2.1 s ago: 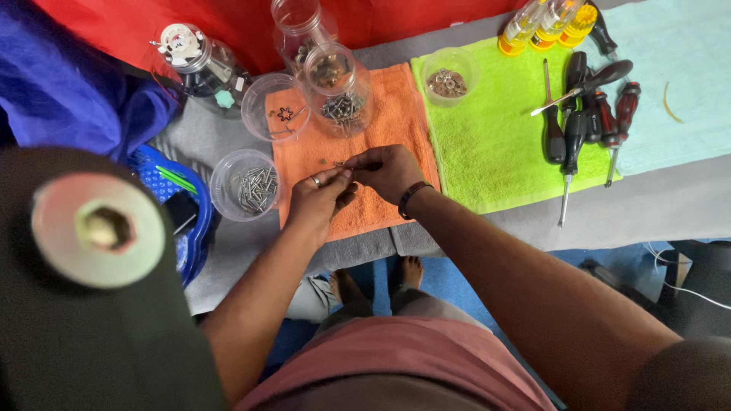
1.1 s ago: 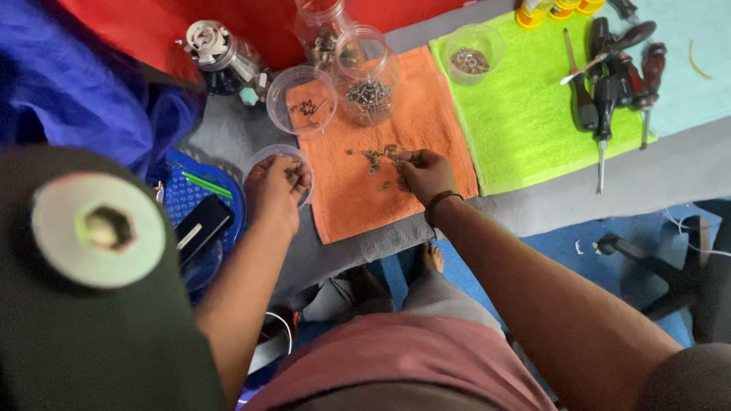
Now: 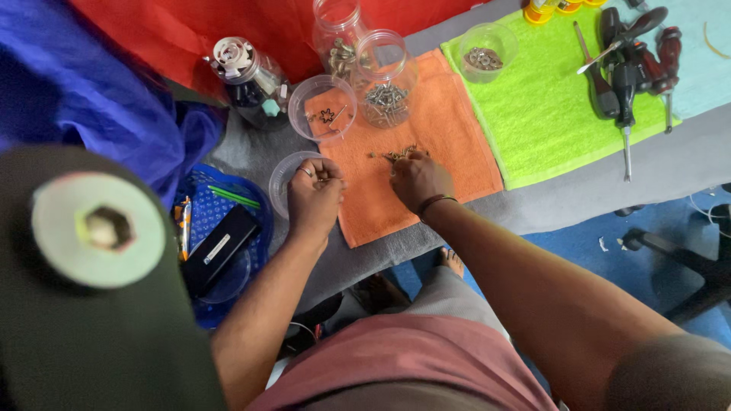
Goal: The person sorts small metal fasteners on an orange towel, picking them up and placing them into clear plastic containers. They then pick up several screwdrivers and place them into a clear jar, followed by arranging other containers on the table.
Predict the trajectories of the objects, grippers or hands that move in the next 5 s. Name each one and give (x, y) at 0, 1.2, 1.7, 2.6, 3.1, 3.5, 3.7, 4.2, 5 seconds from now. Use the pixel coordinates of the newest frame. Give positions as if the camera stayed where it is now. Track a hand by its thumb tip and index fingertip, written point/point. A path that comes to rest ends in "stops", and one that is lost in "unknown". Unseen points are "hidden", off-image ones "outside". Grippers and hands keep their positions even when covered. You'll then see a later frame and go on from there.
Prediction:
pile of small metal fasteners: (397, 155) (397, 155) (397, 155) (376, 165) (393, 168) (393, 168) (396, 167) (393, 178) (393, 178)
left hand: (340, 181)/(337, 171) (372, 152)/(377, 157) (306, 67)/(337, 83) (345, 186)/(360, 196) (369, 191)/(373, 198) (380, 194)/(384, 205) (385, 197)/(388, 207) (386, 198)/(389, 209) (390, 212)/(383, 207)
right hand: (395, 175)/(397, 173) (386, 155)/(387, 163) (420, 138)/(420, 149) (391, 179)/(384, 159) (417, 154)/(408, 151) (407, 172)/(413, 164) (404, 171)/(410, 160) (414, 161)/(412, 161) (413, 181)/(420, 171)

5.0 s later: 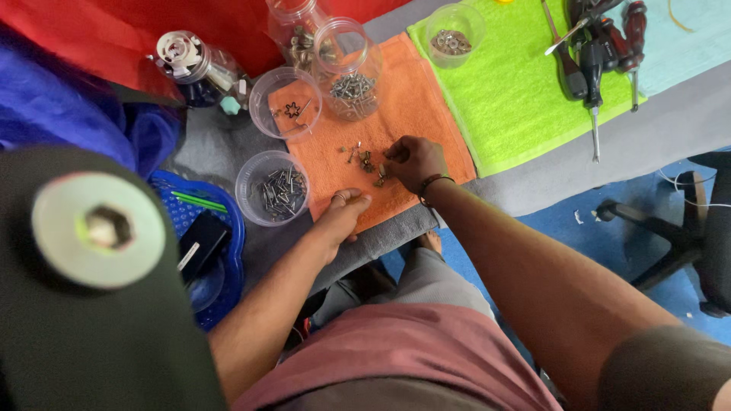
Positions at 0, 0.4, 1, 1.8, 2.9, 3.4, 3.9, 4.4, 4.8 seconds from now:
left hand: (368, 198)/(360, 194) (368, 198)/(361, 195) (362, 194)/(363, 195) (364, 193)/(365, 195) (324, 164)/(341, 164) (218, 86)/(248, 93) (265, 120)/(302, 111) (340, 154)/(343, 157) (284, 114)/(286, 115)
right hand: (388, 165)/(394, 155) (397, 156)/(393, 150) (401, 141)/(403, 147) (395, 151)/(401, 148) (352, 167)/(349, 157) (383, 151)/(381, 148) (372, 151)/(375, 151) (351, 153)/(352, 145) (381, 148)/(380, 143)

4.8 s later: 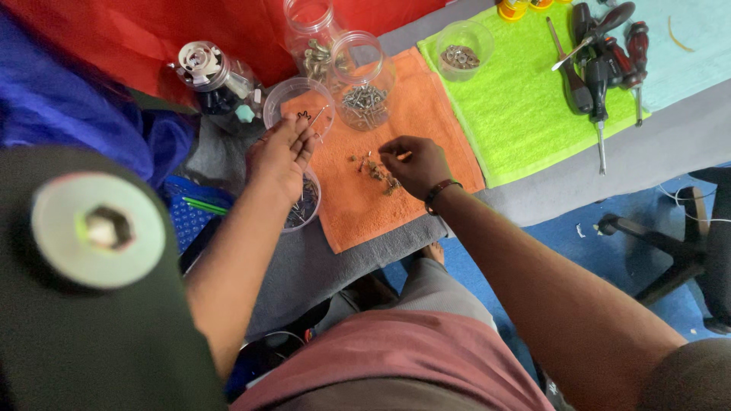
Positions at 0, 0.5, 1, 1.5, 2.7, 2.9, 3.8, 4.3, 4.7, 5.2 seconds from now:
left hand: (291, 119)/(293, 121) (330, 152)/(333, 153) (316, 156)/(323, 157) (250, 111)/(278, 121) (331, 162)/(340, 162) (311, 154)/(320, 154) (337, 170)/(332, 162) (328, 173)/(325, 170) (329, 175)/(325, 172) (320, 160)/(318, 156)
right hand: (385, 156)/(385, 151) (375, 151)/(373, 151) (345, 149)/(346, 146) (381, 161)/(382, 156) (347, 172)/(347, 163) (364, 167)/(365, 160) (371, 184)/(371, 171) (387, 191)/(389, 159) (390, 189)/(390, 162) (391, 169)/(392, 167)

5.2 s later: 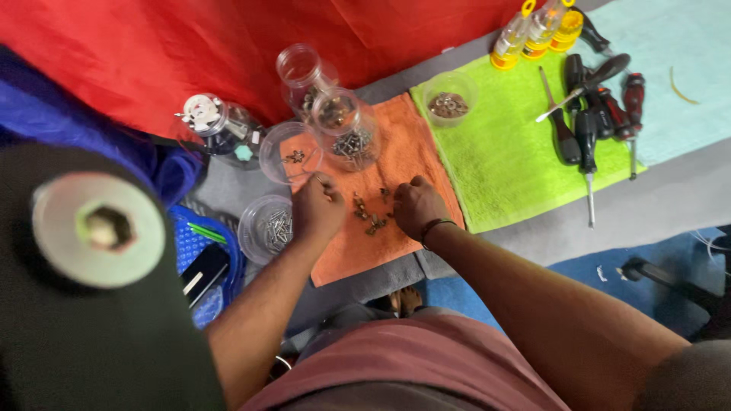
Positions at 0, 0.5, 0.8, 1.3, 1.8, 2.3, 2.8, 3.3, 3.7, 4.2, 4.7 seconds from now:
left hand: (329, 190)/(328, 187) (300, 170)/(296, 164) (348, 188)/(352, 189) (307, 164)/(299, 154) (346, 198)/(344, 196) (335, 203)/(343, 199) (310, 169)/(308, 167) (312, 179)/(314, 176) (335, 214)/(344, 215) (340, 206)/(356, 213) (339, 197)/(344, 193)
right hand: (397, 200)/(398, 198) (389, 195)/(394, 193) (363, 195)/(365, 194) (382, 197)/(385, 189) (386, 188)/(389, 185) (348, 196)/(342, 188) (361, 208)/(359, 204) (366, 201)/(373, 183) (362, 219)/(350, 208) (363, 210)/(367, 208) (354, 205)/(349, 189)

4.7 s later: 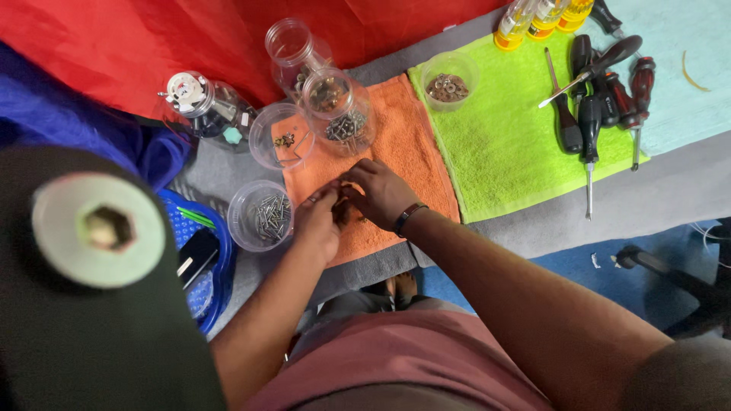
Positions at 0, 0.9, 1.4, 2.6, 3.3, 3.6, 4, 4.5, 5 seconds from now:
left hand: (332, 188)/(337, 183) (333, 200)/(336, 194) (340, 201)/(345, 196) (277, 150)/(274, 147) (346, 211)/(355, 213) (333, 210)/(339, 201) (344, 217)/(349, 210) (344, 202)/(352, 204) (301, 166)/(303, 165)
right hand: (347, 195)/(341, 179) (369, 191)/(359, 178) (362, 183)/(367, 180) (367, 198)/(367, 193) (365, 208)/(367, 195) (383, 184)/(383, 177) (395, 173)/(394, 173) (374, 193)/(378, 189) (371, 193)/(376, 188)

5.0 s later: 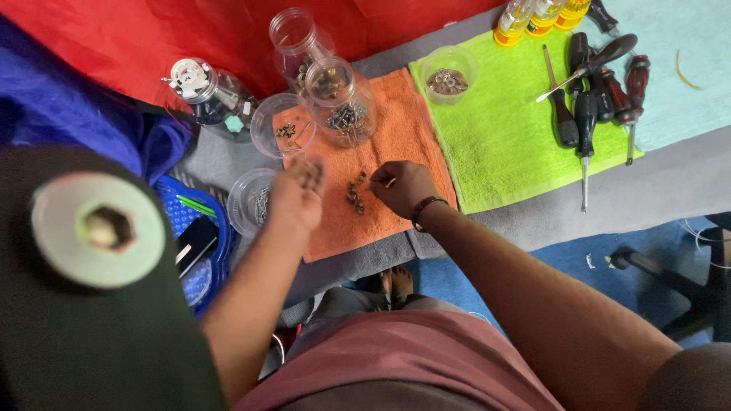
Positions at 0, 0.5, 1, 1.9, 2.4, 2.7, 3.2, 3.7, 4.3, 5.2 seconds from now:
left hand: (301, 158)/(303, 156) (285, 156)/(299, 154) (340, 183)/(348, 186) (264, 154)/(290, 153) (312, 196)/(322, 198) (328, 198)/(339, 201) (330, 208)/(341, 210) (327, 206)/(340, 208) (260, 150)/(283, 140) (329, 216)/(342, 214)
right hand: (371, 186)/(376, 182) (382, 183)/(384, 183) (363, 183)/(368, 178) (385, 180)/(387, 176) (395, 172)/(394, 172) (393, 179)/(391, 182) (400, 173)/(399, 179) (369, 174)/(372, 172) (399, 179)/(402, 174) (376, 184)/(375, 182)

